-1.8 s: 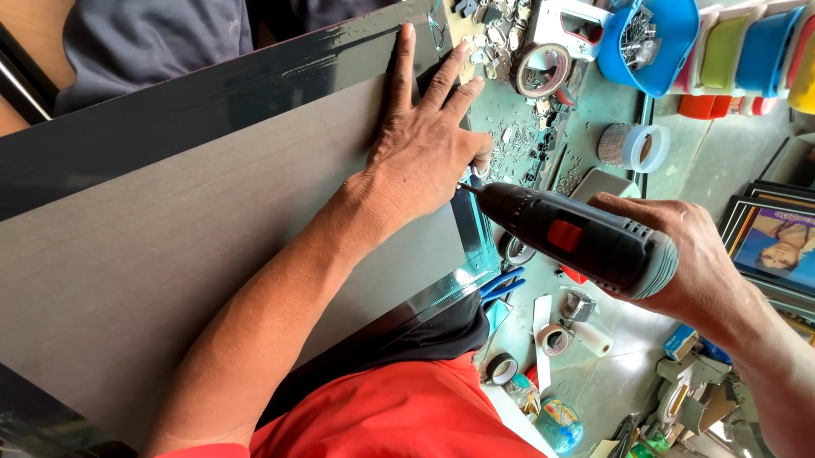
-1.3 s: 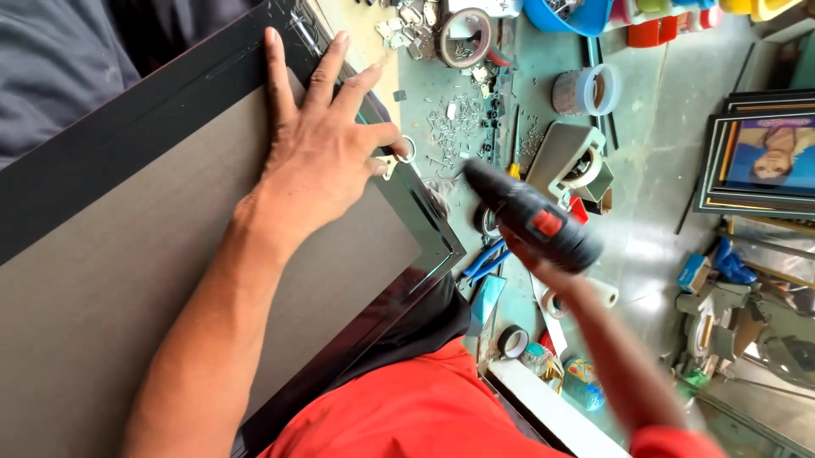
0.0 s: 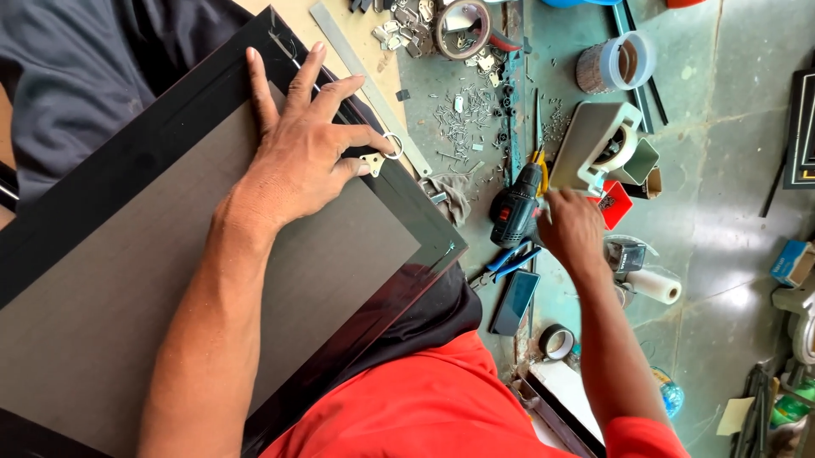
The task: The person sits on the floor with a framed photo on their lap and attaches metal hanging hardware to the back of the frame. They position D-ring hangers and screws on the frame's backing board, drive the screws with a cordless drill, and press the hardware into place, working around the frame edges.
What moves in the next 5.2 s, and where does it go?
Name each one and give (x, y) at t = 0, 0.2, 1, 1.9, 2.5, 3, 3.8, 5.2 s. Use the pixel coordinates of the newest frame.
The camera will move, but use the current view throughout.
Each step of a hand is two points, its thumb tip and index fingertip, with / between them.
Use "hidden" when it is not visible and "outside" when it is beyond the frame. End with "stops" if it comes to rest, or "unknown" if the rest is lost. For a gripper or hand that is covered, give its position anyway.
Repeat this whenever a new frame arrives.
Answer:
black picture frame: (191, 274) (199, 281) (205, 270) (191, 267) (196, 265) (193, 269) (202, 259) (203, 264)
wooden-handled hammer: (436, 197) (436, 197) (436, 197) hidden hidden (444, 201) (515, 178) (496, 273)
left hand: (362, 170)/(385, 156) (361, 172)/(389, 147) (367, 172)/(392, 148) (341, 143)/(349, 124) (372, 158)/(368, 146) (373, 150)/(377, 147) (374, 149)/(375, 147) (372, 148)/(372, 141)
right hand: (533, 218)/(538, 194) (472, 176)/(472, 159) (455, 154)/(458, 152) (380, 150)/(382, 139) (377, 157)/(365, 136) (459, 219)/(465, 204) (498, 220)/(502, 190) (460, 251)/(465, 232)

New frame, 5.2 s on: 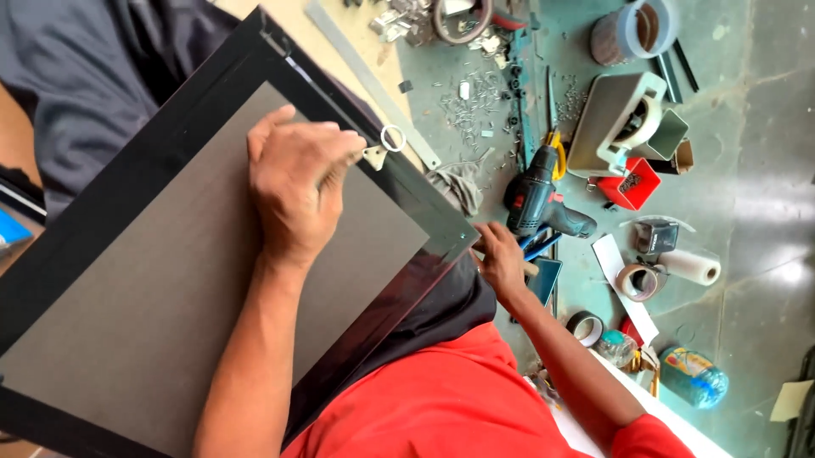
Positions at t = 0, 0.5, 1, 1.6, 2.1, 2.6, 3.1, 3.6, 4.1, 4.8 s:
black picture frame: (210, 274) (211, 263) (211, 263) (225, 257) (211, 254) (225, 260) (208, 268) (200, 269) (188, 275) (193, 274)
wooden-handled hammer: (509, 261) (493, 235) (493, 235) hidden hidden hidden hidden hidden hidden hidden
gray rag: (458, 187) (458, 187) (458, 187) (457, 194) (491, 257) stops
left hand: (360, 146)/(357, 138) (492, 275)/(505, 252) unknown
right hand: (473, 240)/(476, 220) (488, 142)/(476, 163) (465, 127)/(478, 123) (471, 220)/(471, 214) (582, 115)/(582, 107) (568, 113)/(571, 112) (557, 95)/(556, 94) (425, 133)/(429, 132) (368, 147)/(368, 141) (356, 155)/(348, 137)

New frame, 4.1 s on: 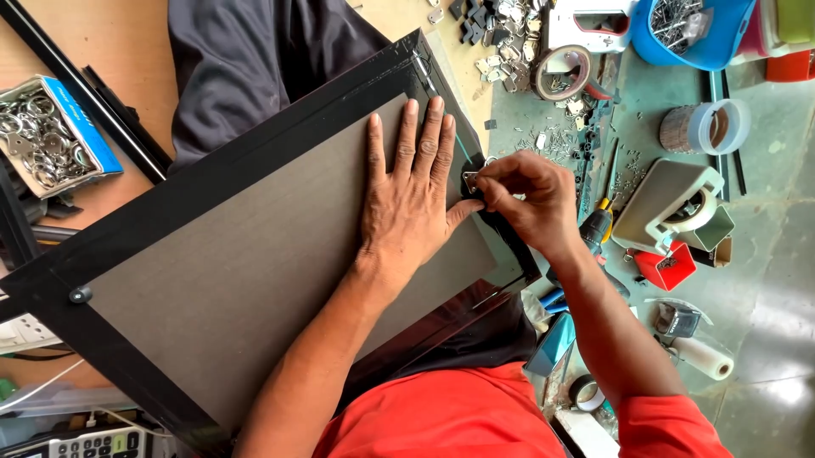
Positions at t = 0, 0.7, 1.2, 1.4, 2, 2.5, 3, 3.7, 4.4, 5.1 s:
black picture frame: (290, 254) (296, 255) (300, 254) (297, 254) (299, 260) (312, 255) (300, 261) (283, 268) (273, 273) (283, 282)
cordless drill: (593, 232) (593, 232) (593, 232) (593, 232) (593, 232) (593, 232) (593, 232) (593, 232) (593, 232) (580, 257)
wooden-handled hammer: hidden hidden hidden hidden hidden (516, 291) (615, 196) (574, 250) hidden hidden
left hand: (482, 206)/(447, 115) (482, 206)/(447, 116) (483, 209)/(450, 116) (483, 209)/(452, 116) (483, 209)/(454, 119) (489, 211)/(459, 121) (481, 210)/(447, 119) (475, 209)/(445, 119) (477, 214)/(487, 175) (457, 188)/(455, 159)
right hand: (483, 181)/(484, 176) (471, 185)/(470, 169) (480, 184)/(485, 160) (533, 202)/(541, 190) (519, 287)/(517, 278) (514, 292)/(520, 274) (583, 243)/(590, 221) (576, 251)/(567, 244) (533, 283)/(547, 269) (573, 278)/(601, 247)

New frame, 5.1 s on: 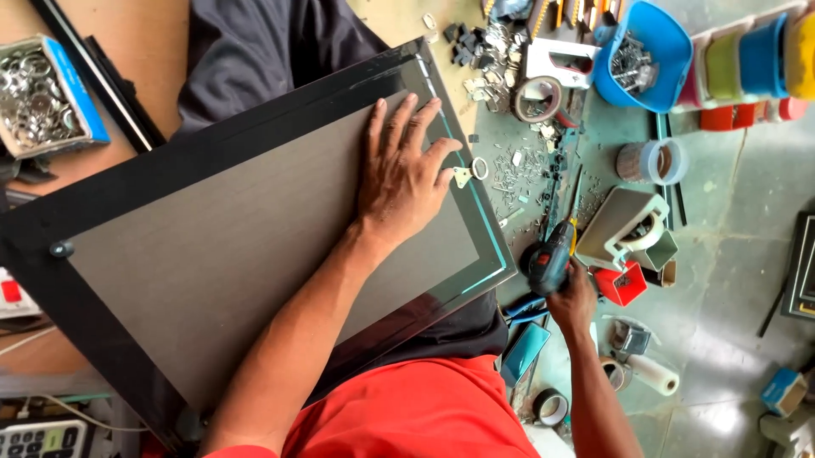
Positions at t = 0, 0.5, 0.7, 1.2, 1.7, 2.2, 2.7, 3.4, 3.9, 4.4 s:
black picture frame: (274, 248) (270, 241) (266, 241) (258, 244) (255, 249) (240, 256) (241, 256) (290, 225) (301, 233) hidden
cordless drill: (551, 261) (631, 218) (565, 190) (542, 170) (542, 170) (522, 166) (516, 158) (581, 187) (549, 278) (548, 292)
left hand: (451, 171)/(453, 143) (451, 167)/(455, 149) (451, 167)/(456, 155) (452, 160)/(456, 161) (447, 159)/(454, 159) (443, 153)/(448, 159) (445, 153)/(445, 161) (458, 165)/(473, 146) (500, 191)/(486, 171) unknown
right hand: (543, 282)/(570, 254) (605, 247)/(614, 223) (577, 245)/(572, 226) (564, 231)/(558, 211) (572, 228)/(563, 208) (568, 228)/(559, 192) (569, 219)/(564, 180) (566, 243)/(567, 212) (517, 288)/(532, 268) (500, 285)/(524, 260)

